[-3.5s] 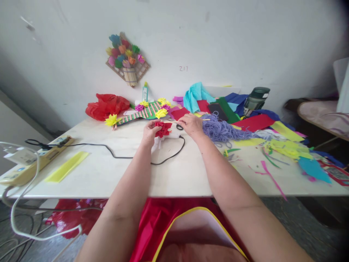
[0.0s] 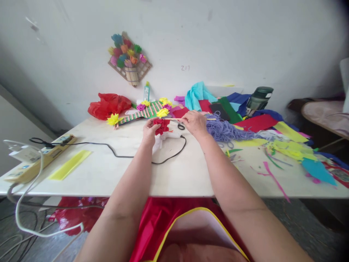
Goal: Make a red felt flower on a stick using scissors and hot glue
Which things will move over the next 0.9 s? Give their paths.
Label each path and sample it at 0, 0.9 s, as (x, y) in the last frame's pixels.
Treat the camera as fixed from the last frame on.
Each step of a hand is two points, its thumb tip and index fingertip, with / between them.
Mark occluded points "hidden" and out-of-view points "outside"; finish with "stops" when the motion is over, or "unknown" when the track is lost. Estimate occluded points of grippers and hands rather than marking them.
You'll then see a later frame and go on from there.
red felt flower: (161, 127) (169, 128)
thin wooden stick: (187, 119) (178, 115)
left hand: (161, 124)/(158, 119) (167, 126)/(165, 119)
right hand: (182, 118)/(182, 121) (173, 122)/(177, 127)

